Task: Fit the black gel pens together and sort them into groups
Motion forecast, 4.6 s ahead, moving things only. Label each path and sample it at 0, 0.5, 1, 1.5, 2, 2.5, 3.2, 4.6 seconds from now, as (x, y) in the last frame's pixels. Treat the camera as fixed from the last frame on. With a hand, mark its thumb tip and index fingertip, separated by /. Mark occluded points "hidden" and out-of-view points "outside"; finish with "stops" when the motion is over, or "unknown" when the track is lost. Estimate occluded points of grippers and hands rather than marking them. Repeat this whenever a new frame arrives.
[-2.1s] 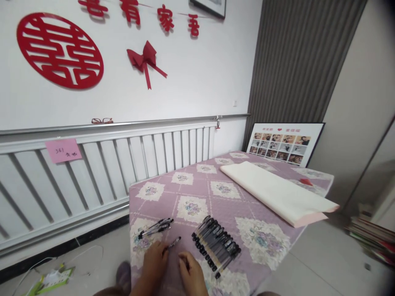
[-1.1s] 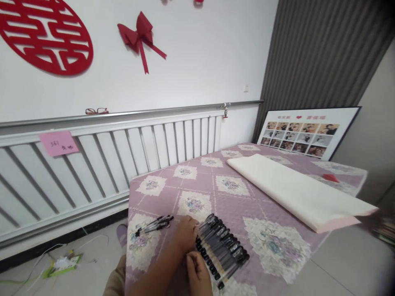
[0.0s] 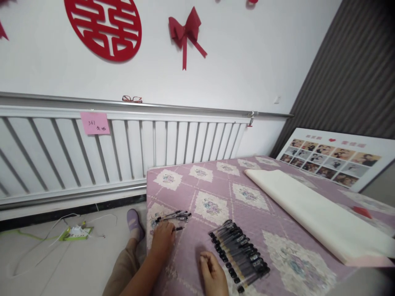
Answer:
black gel pen: (172, 230) (172, 226) (172, 226) (173, 227) (177, 238) stops
small silver pen tip: hidden hidden hidden (187, 223) (196, 240) (193, 240) (190, 243) (188, 242)
left hand: (173, 230)/(174, 232) (171, 228)/(177, 224) (170, 227)/(176, 223) (171, 228)/(176, 225) (180, 239)/(184, 238) (181, 241)/(185, 240) (180, 243)/(185, 243) (181, 242)/(184, 239)
right hand: (201, 256)/(199, 256) (188, 225)/(184, 222) (186, 222)/(183, 220) (188, 229)/(185, 230) (195, 237)/(197, 240) (192, 240)/(193, 242) (190, 244)/(190, 245) (188, 241)/(188, 246)

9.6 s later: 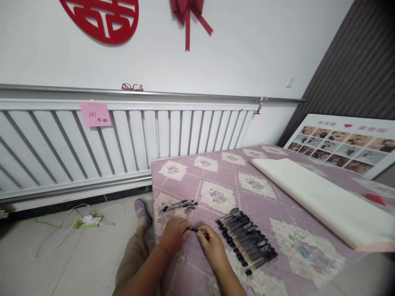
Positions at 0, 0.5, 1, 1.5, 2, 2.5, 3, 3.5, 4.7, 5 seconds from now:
black gel pen: (186, 228) (187, 228) (187, 229) (178, 216) (178, 217) (182, 221) (188, 227) (197, 226) stops
black pen cap: hidden hidden (189, 209) (189, 209) (188, 215) (203, 222) (197, 228) (208, 223) stops
small silver pen tip: (200, 232) (195, 223) (191, 216) (187, 209) (187, 211) (193, 219) hidden hidden hidden hidden
left hand: (189, 229)/(192, 228) (188, 228)/(189, 229) (188, 230)/(192, 228) (178, 216)/(181, 214) (179, 217)/(182, 215) (182, 222)/(186, 220) (186, 228)/(191, 226) (189, 227)/(191, 228) (186, 227)/(186, 229) (189, 230)/(189, 229)
right hand: (198, 232)/(197, 233) (198, 231)/(199, 234) (199, 230)/(198, 230) (191, 218)/(188, 209) (190, 218)/(187, 214) (202, 223)/(200, 218) (198, 230)/(192, 225) (206, 223)/(205, 218) (201, 222)/(199, 225) (202, 223)/(200, 224)

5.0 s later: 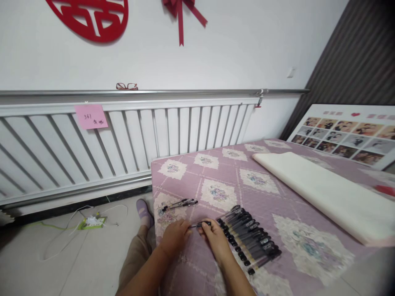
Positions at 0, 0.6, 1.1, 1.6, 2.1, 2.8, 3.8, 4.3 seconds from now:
black gel pen: (196, 224) (192, 228) (192, 225) (192, 220) (229, 215) stops
black gel pen: hidden hidden hidden (176, 208) (176, 208) (176, 208) (177, 206) (180, 216)
black pen cap: (206, 223) (201, 227) (202, 225) (200, 217) (237, 210) stops
left hand: (189, 230)/(190, 228) (188, 230)/(189, 231) (188, 228)/(190, 226) (186, 224)/(189, 225) (223, 220)/(226, 220) (223, 221)/(225, 220) (181, 208)/(180, 207) (180, 216)/(181, 215)
right hand: (201, 222)/(200, 223) (195, 225)/(194, 227) (197, 224)/(196, 224) (206, 263)/(203, 238) (202, 271)/(199, 245) (202, 270)/(200, 244) (203, 270)/(200, 241) (205, 267)/(202, 241)

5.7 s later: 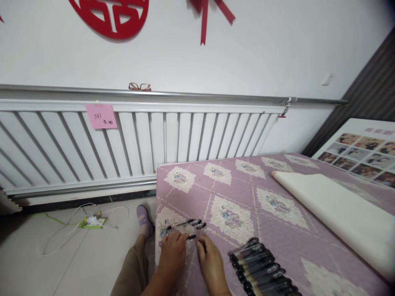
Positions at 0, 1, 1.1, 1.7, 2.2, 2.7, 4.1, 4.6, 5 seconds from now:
black gel pen: (183, 238) (186, 250) (186, 250) (184, 253) (180, 250) stops
small silver pen tip: (199, 237) (204, 250) (204, 250) (201, 255) (203, 253) (199, 256) (196, 257) (197, 256) hidden
left hand: (181, 244)/(190, 236) (190, 249)/(196, 241) (190, 250)/(197, 243) (192, 254)/(196, 245) (190, 251)/(193, 252) (191, 253)/(194, 254) stops
right hand: (200, 242)/(196, 241) (204, 250)/(203, 244) (205, 250)/(203, 244) (199, 255)/(195, 250) (202, 253)/(199, 248) (200, 256)/(196, 253) (196, 257)/(194, 257) (199, 256)/(197, 253) (198, 256)/(195, 260)

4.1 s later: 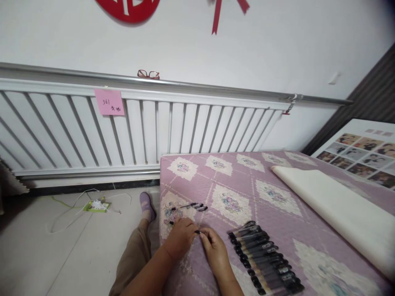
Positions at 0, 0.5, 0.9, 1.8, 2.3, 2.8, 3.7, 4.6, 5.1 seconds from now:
small silver pen tip: (200, 233) (201, 232) hidden hidden hidden hidden (207, 229) (205, 226) (199, 216)
left hand: (196, 232)/(198, 233) (196, 231)/(198, 232) (196, 232)/(198, 233) (195, 228)/(197, 229) (194, 227)/(196, 228) (193, 227)/(196, 228) (193, 227)/(195, 228) (193, 227)/(196, 225) (188, 222)/(191, 220)
right hand: (200, 232)/(198, 233) (203, 231)/(201, 229) (202, 231)/(199, 235) (208, 229)/(208, 239) (208, 230)/(205, 233) (209, 229)/(207, 229) (208, 229)/(206, 228) (209, 229)/(206, 226) (202, 218)/(203, 205)

